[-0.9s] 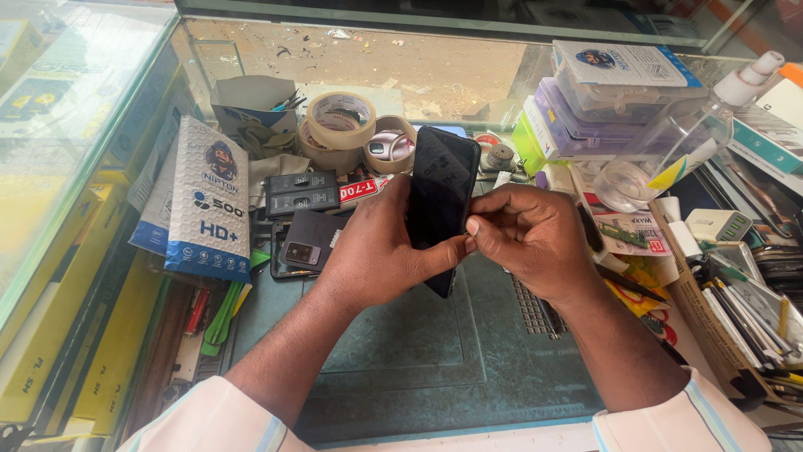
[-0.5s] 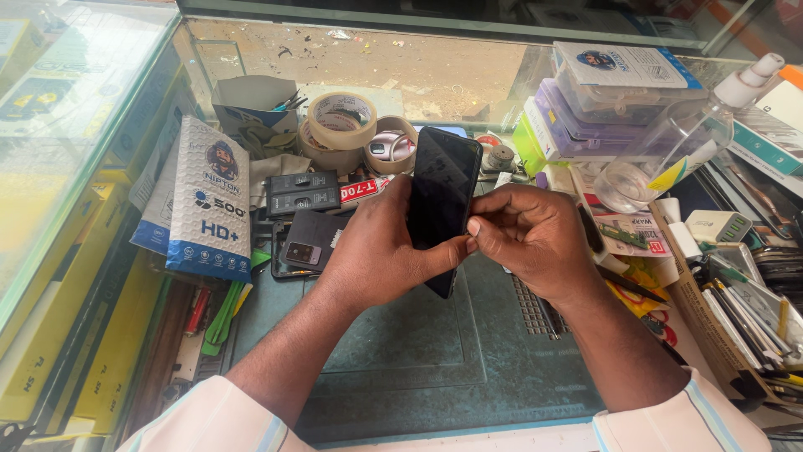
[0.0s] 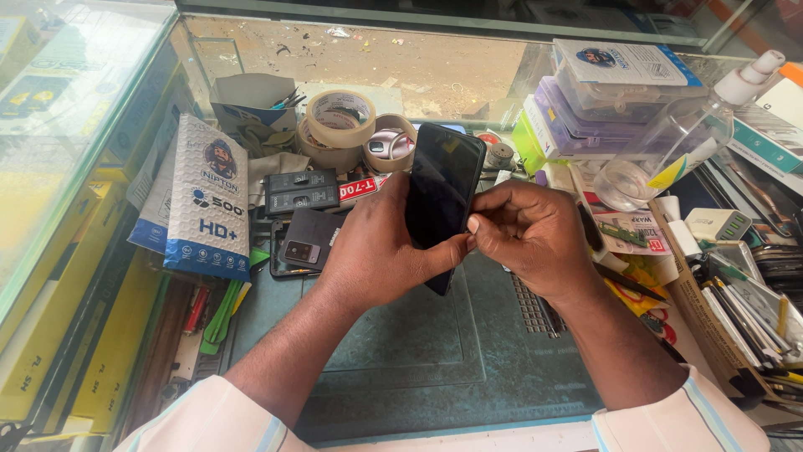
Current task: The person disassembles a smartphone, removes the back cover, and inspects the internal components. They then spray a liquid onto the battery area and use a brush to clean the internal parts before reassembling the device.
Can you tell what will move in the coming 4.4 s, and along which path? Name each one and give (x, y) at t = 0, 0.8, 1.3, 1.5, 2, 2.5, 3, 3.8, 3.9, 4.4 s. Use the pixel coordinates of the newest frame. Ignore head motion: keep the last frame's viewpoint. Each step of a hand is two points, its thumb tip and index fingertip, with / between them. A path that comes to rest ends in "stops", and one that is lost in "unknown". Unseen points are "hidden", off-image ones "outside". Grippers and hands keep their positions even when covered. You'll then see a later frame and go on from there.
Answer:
left hand: (471, 247)/(422, 188) (471, 247)/(424, 197) (472, 247)/(420, 195) (472, 246)/(421, 195) (470, 248)/(418, 201) (470, 246)/(417, 203) (471, 248)/(414, 201) (470, 246)/(414, 208) stops

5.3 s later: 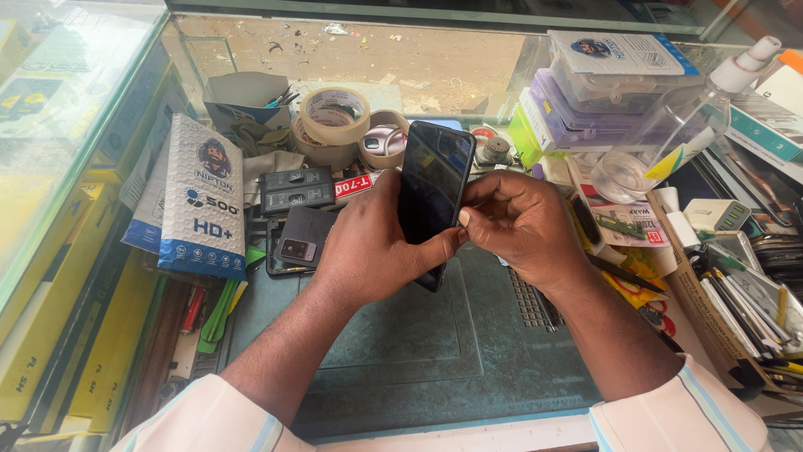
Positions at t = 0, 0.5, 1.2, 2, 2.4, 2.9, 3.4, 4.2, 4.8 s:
black Vivo smartphone: (435, 202) (435, 202) (430, 203) (456, 226) (442, 333) stops
dark Vivo phone back cover: (314, 237) (314, 237) (314, 237) (314, 237) (360, 247) (364, 245) (363, 231) (377, 226) (386, 224)
left hand: (463, 241)/(407, 201) (462, 241)/(408, 198) (457, 235)/(413, 191) (359, 141)/(360, 157) (362, 264)/(367, 197) (355, 279)/(348, 227) (357, 264)/(337, 227) (380, 251)/(361, 211) (388, 246)/(378, 215)
right hand: (467, 217)/(464, 206) (466, 218)/(463, 206) (468, 208)/(459, 201) (480, 225)/(459, 208) (456, 316)/(433, 302) (445, 324)/(424, 313) (448, 325)/(422, 301) (446, 306)/(428, 292) (445, 307)/(429, 285)

